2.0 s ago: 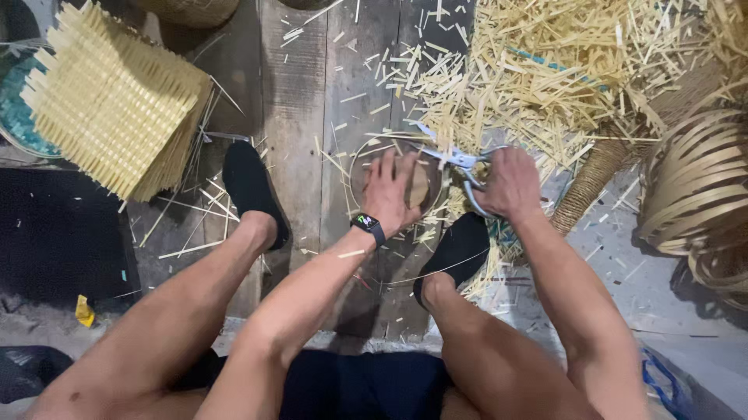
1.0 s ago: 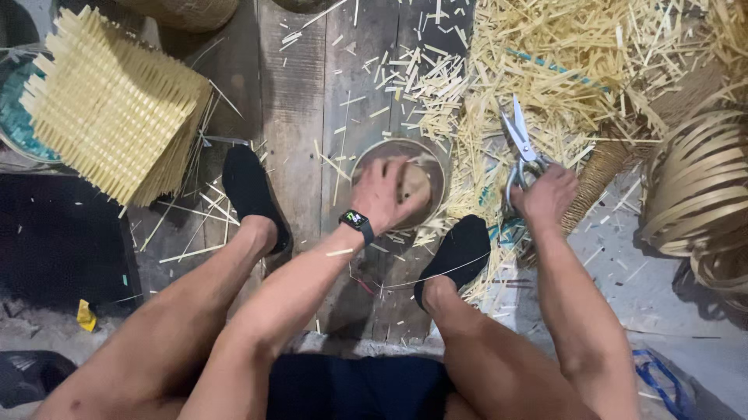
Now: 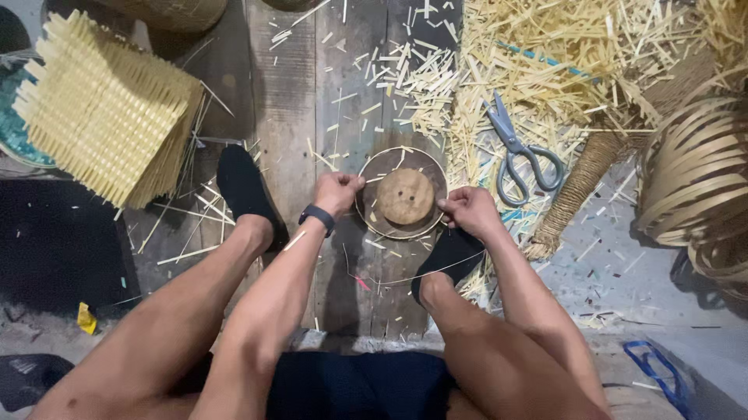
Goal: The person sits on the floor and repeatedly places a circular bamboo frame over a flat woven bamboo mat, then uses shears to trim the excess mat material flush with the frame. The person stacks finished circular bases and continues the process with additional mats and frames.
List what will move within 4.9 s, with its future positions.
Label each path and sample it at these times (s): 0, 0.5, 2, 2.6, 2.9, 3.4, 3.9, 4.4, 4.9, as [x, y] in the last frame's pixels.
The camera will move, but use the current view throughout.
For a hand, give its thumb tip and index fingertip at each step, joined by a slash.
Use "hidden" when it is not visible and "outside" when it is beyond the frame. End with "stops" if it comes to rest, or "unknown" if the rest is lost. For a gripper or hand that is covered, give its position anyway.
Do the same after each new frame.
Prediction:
round wooden mold block: [403, 194] [405, 182] [499, 188] [491, 206] [503, 217] [460, 189] [400, 156] [391, 164] hidden
round woven bamboo tray: [402, 192] [404, 186] [371, 160] outside outside outside stops
woven bamboo mat: hidden hidden hidden hidden hidden hidden hidden [58, 98] [343, 186]
left hand: [362, 177]/[357, 179] [362, 190]/[366, 190] [421, 180]/[392, 145] [295, 30]/[308, 18] outside [363, 95]/[354, 97] [342, 166]/[334, 139] [128, 132]/[127, 130] [370, 236]/[376, 222]
right hand: [442, 202]/[448, 205] [446, 205]/[445, 204] [528, 190]/[498, 177] [518, 208]/[496, 195] [530, 219]/[505, 210] [489, 193]/[466, 180] [422, 168]/[436, 164] [418, 195]/[416, 202] [439, 171]/[437, 184]

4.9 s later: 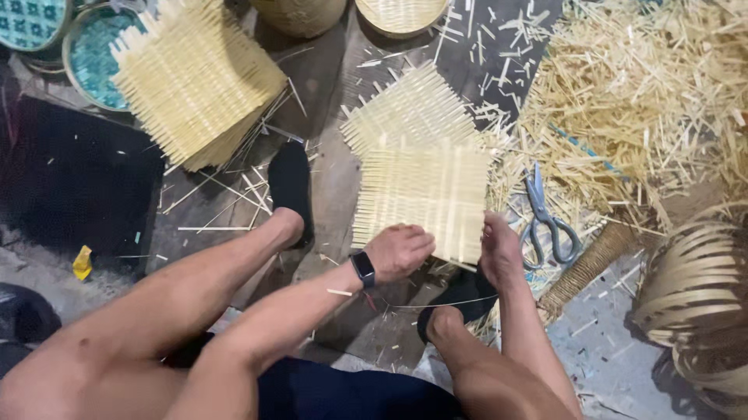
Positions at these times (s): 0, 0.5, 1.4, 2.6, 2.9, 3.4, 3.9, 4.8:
woven bamboo mat: [423, 201] [439, 202] [447, 199] [462, 207] stops
bunch of bamboo hoops: [694, 286] [694, 286] [694, 286] [694, 286] [675, 294] [637, 342] [640, 340] [692, 353]
left hand: [424, 252]/[433, 241] [389, 188]/[386, 179] [379, 179]/[359, 148] [367, 173]/[342, 151] [351, 167]/[333, 148] [355, 166]/[346, 150] [354, 163]/[346, 148] [531, 230]/[532, 213]
right hand: [490, 211]/[484, 222] [477, 222]/[485, 216] [481, 219]/[485, 218] [736, 351]/outside [684, 360]/[736, 366] [605, 380]/[602, 379] outside outside

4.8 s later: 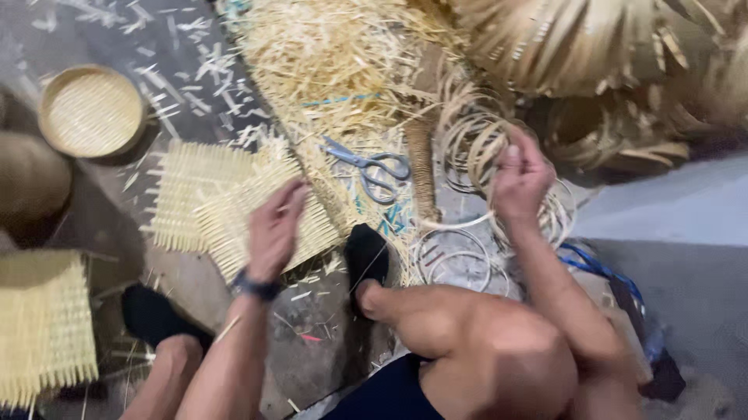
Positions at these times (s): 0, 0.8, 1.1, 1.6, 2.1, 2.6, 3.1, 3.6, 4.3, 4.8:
woven bamboo mat: [263, 228] [263, 228] [263, 228] [263, 228] [263, 228] [263, 228] [263, 228] [263, 228] [269, 208] [266, 214]
thin bamboo hoop frame: [458, 187] [319, 271] [283, 246] [258, 229] [248, 203] [283, 227] [285, 222] [291, 220] [284, 210] [281, 217]
left hand: [300, 196]/[300, 183] [233, 180]/[259, 233] [217, 189]/[252, 200] [176, 190]/[185, 214] [174, 208]/[188, 208] [247, 249]/[240, 246] [251, 242]/[243, 242] [256, 241]/[246, 240] [253, 186]/[255, 184] [254, 183]/[255, 186]
right hand: [512, 149]/[509, 131] [272, 233]/[254, 222] [244, 192]/[249, 176] [278, 147]/[298, 182] [292, 175]/[290, 166] [314, 204]/[316, 195] [318, 202]/[319, 196] [324, 203]/[327, 197] [289, 249]/[261, 221] [272, 176]/[279, 181]

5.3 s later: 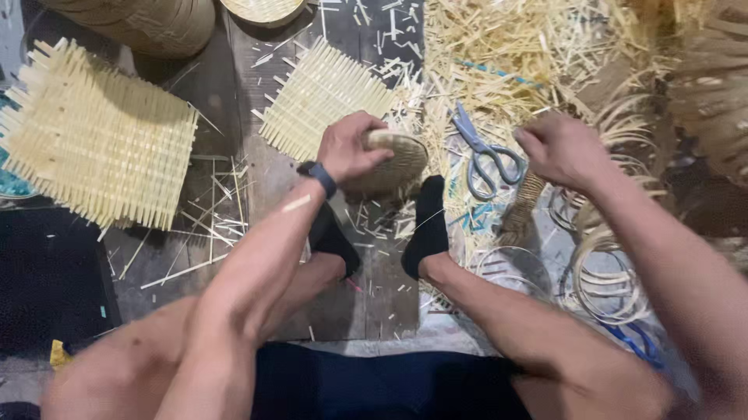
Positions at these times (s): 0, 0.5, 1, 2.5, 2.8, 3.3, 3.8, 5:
grey metal shears: [482, 150] [473, 146] [464, 175] [452, 154] [445, 155] [451, 156] [454, 156] [477, 138]
woven bamboo mat: [386, 157] [396, 167] [410, 157] [406, 156] [406, 160] stops
thin bamboo hoop frame: [386, 161] [381, 170] [393, 172] [388, 171] [388, 174] stops
left hand: [383, 153]/[379, 132] [390, 193]/[358, 153] [401, 200]/[400, 149] [398, 202]/[395, 147] [391, 207]/[406, 152] [409, 206]/[391, 150] [399, 212]/[402, 153] [397, 193]/[397, 144]
right hand: [523, 139]/[532, 145] [479, 182]/[495, 160] [461, 188]/[475, 170] [456, 171]/[471, 160] [458, 169]/[471, 154] [462, 174]/[477, 157] [459, 172]/[477, 157] [476, 164]/[491, 160]

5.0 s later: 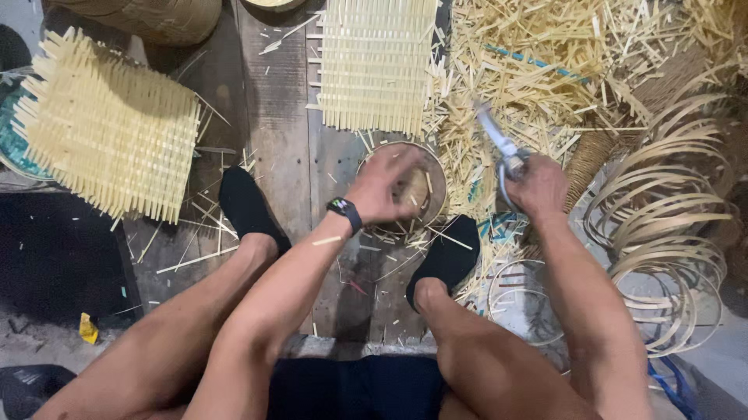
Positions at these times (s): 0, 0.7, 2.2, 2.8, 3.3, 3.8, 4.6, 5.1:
round wooden mold block: [402, 187] [405, 196] [430, 188] [506, 188] [494, 190] [479, 196] [476, 166] [455, 142]
woven bamboo mat: [402, 187] [407, 195] [414, 182] [372, 176] [379, 140] [323, 50] outside outside
thin bamboo hoop frame: [402, 187] [407, 195] [414, 182] [372, 176] [379, 140] [323, 50] outside outside
left hand: [407, 203]/[410, 152] [394, 156]/[389, 149] [400, 196]/[393, 167] [376, 170]/[358, 151] [356, 181]/[377, 167] outside [260, 15]/[278, 3] [349, 90]/[328, 79]
right hand: [503, 176]/[522, 172] [443, 175]/[448, 174] [409, 206]/[442, 177] [500, 196]/[545, 167] [477, 204]/[519, 162] [474, 207]/[515, 166] [478, 211]/[512, 165] [500, 179]/[496, 161]

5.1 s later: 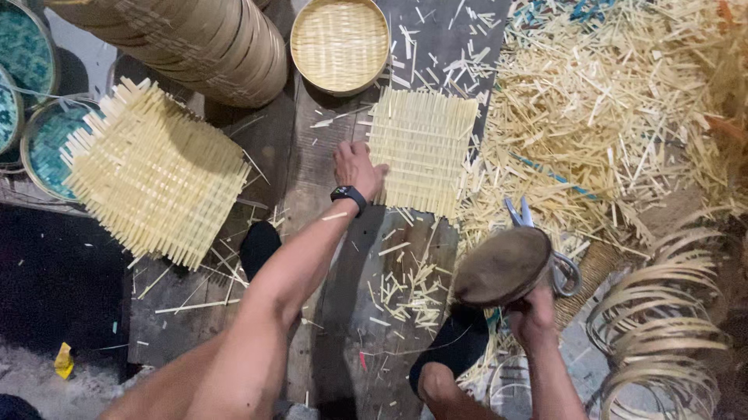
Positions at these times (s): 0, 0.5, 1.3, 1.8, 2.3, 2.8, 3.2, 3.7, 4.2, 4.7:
round wooden mold block: [504, 268] [423, 280] [415, 298] [415, 298] [415, 298] hidden hidden hidden hidden hidden
woven bamboo mat: [421, 152] [421, 152] [451, 156] [555, 151] [455, 233] [430, 257] [414, 239] [413, 240] [407, 242] [406, 240]
left hand: [386, 168]/[367, 154] [398, 338]/[406, 298] [340, 367]/[344, 316] [433, 392]/[424, 318] [399, 245]/[401, 236] [382, 248]/[378, 242] [367, 233]/[357, 222] [399, 282]/[395, 283] [391, 285]/[393, 288] [452, 325]/[453, 325]
right hand: [523, 281]/[518, 259] [468, 264]/[459, 269] [495, 203]/[507, 204] [545, 213]/[540, 202] [465, 309]/[457, 295] [464, 275]/[470, 262] [452, 259]/[460, 253] [450, 257]/[459, 250] [509, 291]/[525, 282] [629, 355]/[626, 353]

